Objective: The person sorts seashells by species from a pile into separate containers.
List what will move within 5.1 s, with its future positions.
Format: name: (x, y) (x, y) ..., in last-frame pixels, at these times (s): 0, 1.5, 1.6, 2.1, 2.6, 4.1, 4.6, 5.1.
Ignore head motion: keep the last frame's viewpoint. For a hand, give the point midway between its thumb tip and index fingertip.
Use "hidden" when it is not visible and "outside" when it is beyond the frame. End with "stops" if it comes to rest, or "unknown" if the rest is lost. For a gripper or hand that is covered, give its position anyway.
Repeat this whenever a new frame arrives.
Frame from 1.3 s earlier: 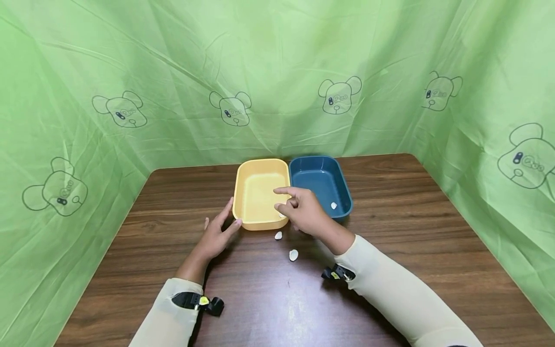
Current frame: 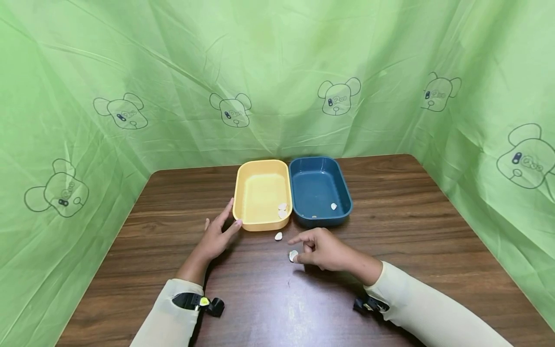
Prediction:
round white seashell: (293, 255) (294, 257) (294, 257) (294, 254) (294, 246) (289, 200) (286, 194) (282, 192)
right hand: (289, 255) (292, 262) (292, 262) (292, 260) (292, 251) (285, 202) (283, 195) (279, 194)

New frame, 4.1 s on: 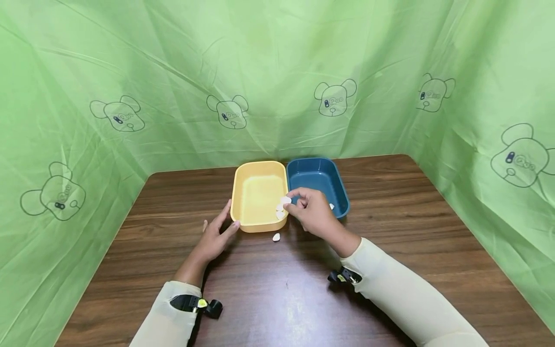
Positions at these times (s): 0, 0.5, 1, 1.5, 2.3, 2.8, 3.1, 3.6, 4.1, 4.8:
right hand: (282, 203) (280, 196) (277, 195) (268, 190) (269, 200) (266, 226) (272, 241) stops

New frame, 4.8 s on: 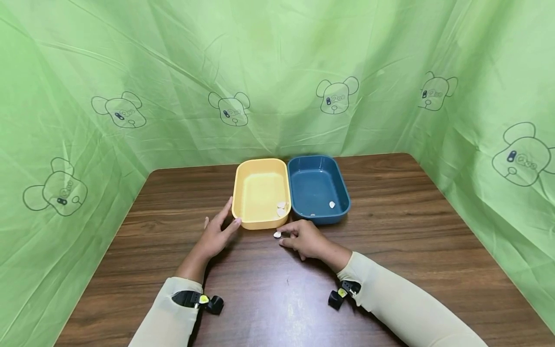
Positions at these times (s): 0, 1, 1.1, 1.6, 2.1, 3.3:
small white oval seashell: (277, 234) (276, 236) (276, 236) (276, 236) (278, 238) (270, 219)
right hand: (276, 240) (275, 240) (275, 240) (273, 242) (275, 245) (267, 224)

